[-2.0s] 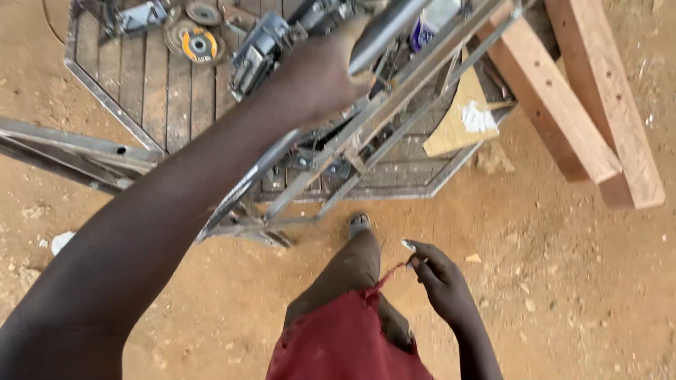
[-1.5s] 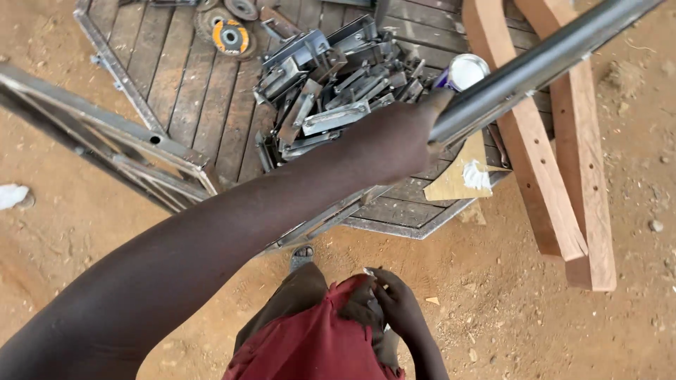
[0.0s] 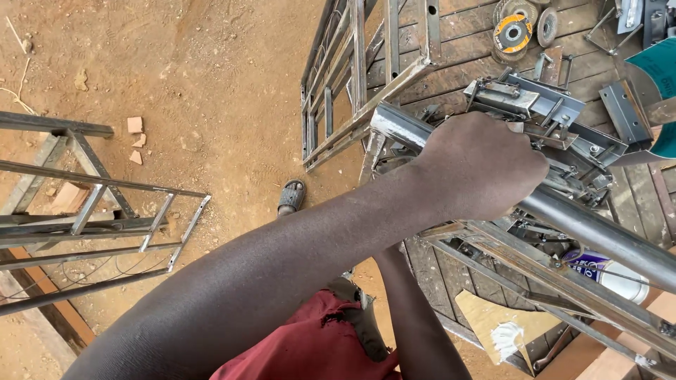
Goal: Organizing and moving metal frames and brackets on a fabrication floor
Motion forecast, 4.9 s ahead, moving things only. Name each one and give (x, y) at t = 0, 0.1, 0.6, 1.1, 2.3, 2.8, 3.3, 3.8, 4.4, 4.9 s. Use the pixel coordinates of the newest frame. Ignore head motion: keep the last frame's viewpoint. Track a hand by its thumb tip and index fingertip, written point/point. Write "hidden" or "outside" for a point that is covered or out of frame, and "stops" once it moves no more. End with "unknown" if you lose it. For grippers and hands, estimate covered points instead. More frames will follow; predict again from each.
metal railing frame with round top tube: (549, 253) (553, 248) (553, 250) (550, 248) (550, 248) (597, 285) (608, 302) (603, 301) (601, 295) (609, 300)
left hand: (498, 181)/(502, 186) (497, 182)/(502, 188) (486, 178)/(494, 184) (490, 186)/(494, 190) (491, 186)/(497, 186) (504, 219)/(496, 175) (475, 187)/(459, 168) (476, 194)/(466, 182) (479, 174)/(464, 162) (488, 180)/(474, 161)
right hand: (365, 225)/(366, 223) (368, 223)/(369, 222) (375, 222)/(374, 220) (369, 224)/(366, 220) (341, 235)/(335, 225) (406, 291)/(412, 270) (482, 351)/(514, 361) (485, 348)/(514, 356) (482, 352)/(493, 352) (483, 347)/(514, 348)

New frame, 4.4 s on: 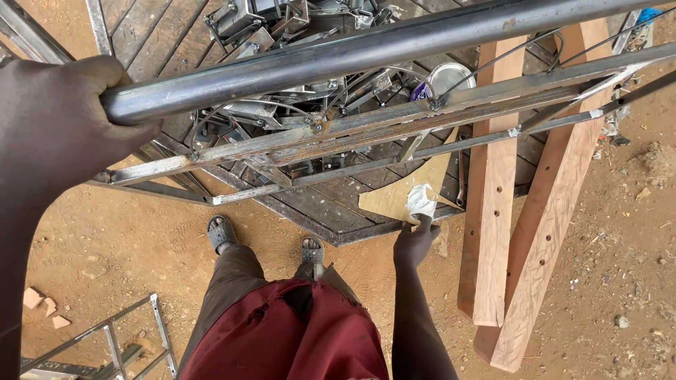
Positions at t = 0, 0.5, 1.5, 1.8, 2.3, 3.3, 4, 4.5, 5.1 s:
metal railing frame with round top tube: (375, 116) (372, 116) (296, 126) (290, 126) (236, 124) (182, 148) (194, 164) (182, 181) (173, 188)
left hand: (151, 107)/(122, 109) (153, 106)/(115, 102) (128, 104)/(168, 105) (130, 103)/(168, 82) (124, 110)/(179, 99) (124, 146)/(170, 116) (150, 115)/(165, 96) (167, 153)/(177, 134) (166, 163)/(172, 148)
right hand: (409, 226)/(416, 219) (405, 223)/(428, 203) (349, 225)/(369, 202) (289, 224)/(305, 199) (250, 225)/(263, 204) (133, 296)/(169, 276) outside/(43, 239) outside outside

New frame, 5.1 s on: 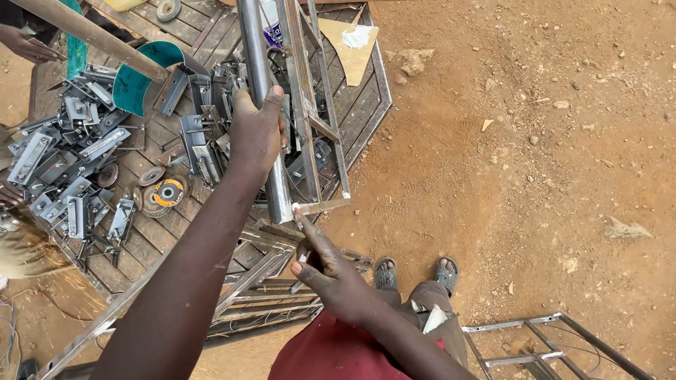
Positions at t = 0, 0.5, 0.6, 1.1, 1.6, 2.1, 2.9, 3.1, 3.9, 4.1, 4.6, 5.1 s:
metal railing frame with round top tube: (296, 100) (294, 99) (293, 100) (290, 103) (286, 108) (284, 111) (290, 116) (289, 118) (284, 125) (282, 124) stops
left hand: (276, 89)/(271, 96) (270, 90)/(266, 95) (270, 91)/(264, 95) (268, 89)/(264, 97) (259, 93)/(257, 100) (258, 93)/(252, 101) (260, 91)/(258, 98) (260, 92)/(256, 98) (246, 95)/(246, 102) stops
right hand: (293, 265)/(299, 212) (294, 243)/(298, 201) (293, 242)/(294, 200) (266, 269)/(284, 206) (270, 265)/(288, 213) (244, 285)/(258, 226) (253, 290)/(271, 231) (262, 277)/(283, 219) (280, 260)/(301, 209) (264, 264)/(281, 210) (300, 241)/(321, 198) (298, 239)/(307, 199)

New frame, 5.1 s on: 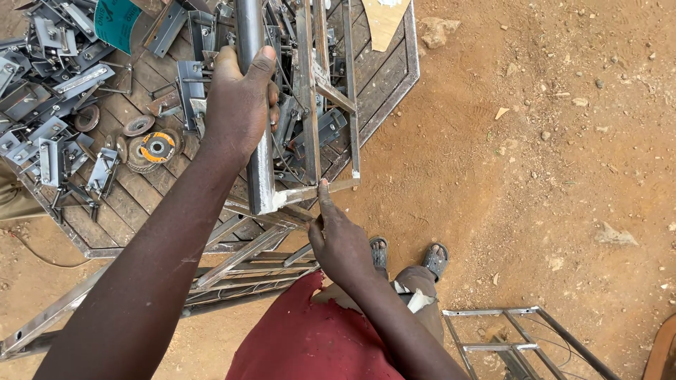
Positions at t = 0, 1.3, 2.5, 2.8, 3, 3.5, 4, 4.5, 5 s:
metal railing frame with round top tube: (306, 93) (306, 99) (300, 101) (300, 102) (300, 101) (297, 93) (289, 70) (311, 31) (314, 18)
left hand: (269, 51)/(266, 59) (266, 48)/(261, 58) (256, 49)/(253, 59) (254, 49)/(252, 61) (255, 48)/(253, 60) (250, 49)/(249, 62) (248, 51)/(248, 58) (266, 51)/(253, 64) (274, 52)/(260, 63)
right hand: (309, 225)/(322, 181) (324, 209)/(326, 180) (296, 234)/(311, 191) (305, 223)/(323, 185) (311, 227)/(320, 182) (311, 223)/(308, 175) (390, 245)/(393, 225) (460, 211)/(453, 197) (490, 150)/(483, 144)

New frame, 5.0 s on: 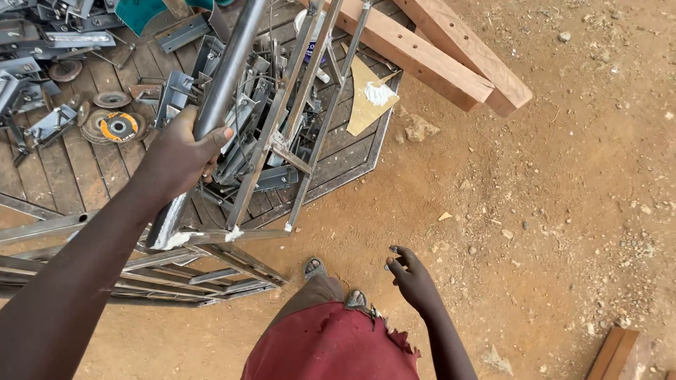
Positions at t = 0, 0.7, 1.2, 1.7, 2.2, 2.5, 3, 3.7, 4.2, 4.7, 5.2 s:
metal railing frame with round top tube: (275, 116) (279, 76) (312, 34) (312, 43) (312, 25) (305, 25) (281, 60) (287, 108) (288, 112) (281, 113) (273, 111)
left hand: (229, 129)/(219, 128) (238, 125)/(220, 125) (267, 88)/(234, 91) (267, 102)/(238, 103) (264, 94)/(237, 99) (257, 86)/(233, 95) (257, 78)/(241, 79) (268, 83)/(252, 86) (271, 85)/(256, 87) (265, 83)/(249, 84) (256, 81)/(239, 79)
right hand: (389, 260)/(389, 251) (355, 188)/(357, 176) (381, 112)/(383, 84) (376, 110)/(374, 87) (375, 105)/(377, 81) (364, 124)/(369, 101) (311, 179)/(326, 148) (280, 182)/(306, 150) (283, 177)/(302, 143) (294, 174)/(298, 153) (289, 172)/(298, 140)

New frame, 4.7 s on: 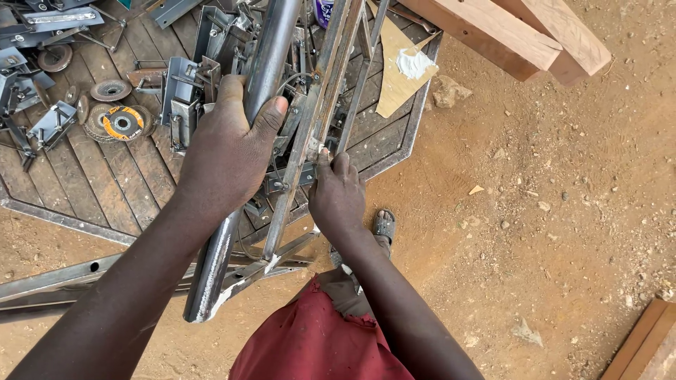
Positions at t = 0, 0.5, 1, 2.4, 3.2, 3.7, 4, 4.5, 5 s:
metal railing frame with round top tube: (304, 132) (293, 130) (284, 129) (294, 128) stops
left hand: (282, 99)/(259, 94) (269, 97)/(246, 88) (259, 94)/(238, 86) (270, 97)/(250, 93) (268, 98)/(251, 95) (272, 94)/(253, 90) (261, 93)/(239, 95) (266, 92)/(249, 90) (268, 93)/(251, 92)
right hand: (319, 185)/(321, 159) (313, 183)/(321, 143) (316, 181)/(333, 145) (317, 191)/(341, 152) (301, 202)/(308, 152) (287, 207)/(302, 158) (295, 196)/(316, 157) (301, 207)/(296, 149) (304, 200)/(310, 142)

